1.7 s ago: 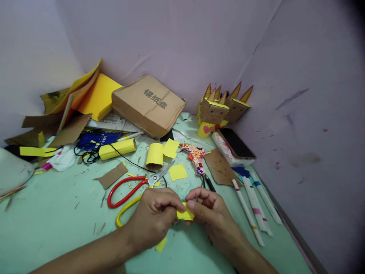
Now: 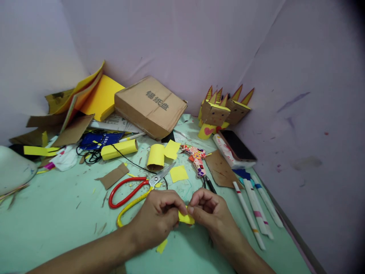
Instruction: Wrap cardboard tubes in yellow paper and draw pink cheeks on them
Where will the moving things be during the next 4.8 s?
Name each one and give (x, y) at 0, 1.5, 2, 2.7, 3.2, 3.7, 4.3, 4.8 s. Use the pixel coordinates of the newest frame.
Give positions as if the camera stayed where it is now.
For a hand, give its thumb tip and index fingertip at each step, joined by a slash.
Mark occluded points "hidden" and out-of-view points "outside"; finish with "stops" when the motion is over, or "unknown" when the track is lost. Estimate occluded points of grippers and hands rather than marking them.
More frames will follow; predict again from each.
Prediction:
small folded yellow paper: (186, 218) (184, 217) (183, 214) (182, 206) (182, 208) (182, 209) (177, 208) (175, 207)
left hand: (183, 213)/(187, 218) (184, 204)/(182, 213) (184, 200)/(182, 208) (181, 193)/(180, 201) (185, 193)/(181, 208) (181, 198)/(177, 209) (178, 205)/(178, 207) (177, 210)/(177, 207)
right hand: (186, 210)/(192, 209) (181, 212)/(190, 212) (182, 206)/(189, 206) (184, 198)/(183, 203) (183, 201)/(185, 211) (182, 202)/(184, 212) (186, 209)/(182, 207) (181, 214)/(182, 214)

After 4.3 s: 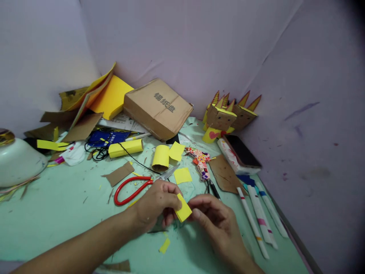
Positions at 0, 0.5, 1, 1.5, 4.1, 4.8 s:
small folded yellow paper: (182, 209) (180, 207) (189, 201) (192, 199) (209, 168) (201, 172)
scissors with red and yellow handles: (145, 186) (145, 186) (145, 186) (145, 186) (172, 194) (174, 195)
left hand: (183, 206)/(183, 208) (182, 211)/(182, 208) (188, 209)/(187, 210) (189, 208)/(186, 212) (166, 212)/(175, 179) (168, 214)/(177, 182)
right hand: (191, 210)/(187, 208) (185, 215)/(187, 215) (191, 200)/(194, 203) (187, 206)/(188, 210) (203, 173)/(201, 175) (197, 178)/(193, 179)

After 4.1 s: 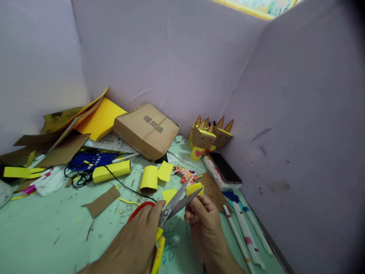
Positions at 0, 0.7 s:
small folded yellow paper: (195, 190) (188, 194)
right hand: (190, 195)/(188, 197) (184, 201)/(182, 201)

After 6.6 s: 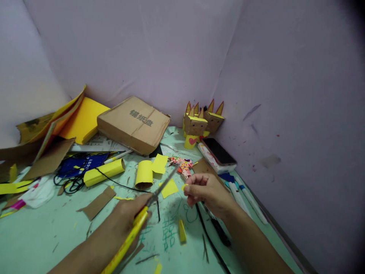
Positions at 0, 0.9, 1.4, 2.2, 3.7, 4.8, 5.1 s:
small folded yellow paper: (185, 187) (174, 192) (165, 200) (158, 210) (161, 213) (164, 206) (160, 212)
scissors with red and yellow handles: (145, 209) (133, 209) (136, 207) (126, 206) stops
left hand: (150, 210)/(159, 202) (135, 211)/(133, 213) (139, 212)/(143, 201) (161, 214)/(168, 209) (162, 219)/(165, 215) (162, 212)/(160, 213) (162, 218)/(162, 226)
right hand: (183, 189)/(187, 189) (175, 189)/(178, 188) (166, 200)/(167, 205) (158, 212)/(161, 223) (157, 217)/(163, 220) (163, 216)/(169, 219) (158, 223)/(163, 227)

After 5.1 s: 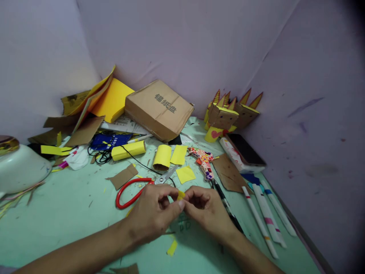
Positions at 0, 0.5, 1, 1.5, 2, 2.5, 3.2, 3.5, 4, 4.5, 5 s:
small folded yellow paper: (181, 196) (182, 194) (184, 194) (181, 202) (179, 195) (181, 195) (180, 187) (180, 186) (187, 192) (197, 181) (190, 192)
left hand: (185, 201)/(182, 208) (182, 196)/(179, 210) (182, 200)/(181, 212) (182, 197)/(176, 201) (178, 187)/(177, 196) (179, 187)/(177, 197) (179, 189)/(175, 197) (180, 189)/(176, 198) (179, 196)/(178, 204) (140, 201)/(154, 188) (164, 188)/(168, 184)
right hand: (179, 205)/(183, 209) (178, 203)/(184, 206) (181, 193)/(184, 194) (179, 199)/(182, 203) (182, 193)/(181, 193) (182, 192)/(184, 198) (205, 171)/(195, 172) (188, 187)/(186, 186) (184, 194)/(191, 192) (196, 178)/(200, 179) (189, 190)/(192, 186)

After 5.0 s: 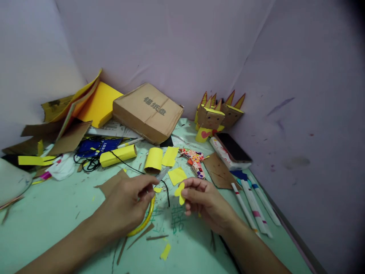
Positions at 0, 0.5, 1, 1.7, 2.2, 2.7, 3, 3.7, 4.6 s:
small folded yellow paper: (180, 193) (173, 210) (173, 197) (173, 197) (172, 200) (169, 200) (170, 201) (172, 195) (171, 199)
left hand: (154, 192)/(159, 187) (167, 208)/(174, 214) (167, 200)/(168, 208) (171, 201)/(170, 203) (174, 203)/(168, 213) (170, 200)/(173, 209) (171, 202)/(178, 207) (171, 198)/(176, 203) (168, 195)/(169, 208)
right hand: (179, 191)/(183, 187) (172, 207)/(172, 200) (169, 206)/(175, 185) (171, 202)/(177, 191) (173, 201)/(179, 194) (176, 207)/(171, 203) (176, 206)/(172, 203) (170, 198)/(173, 200) (169, 200)/(169, 201)

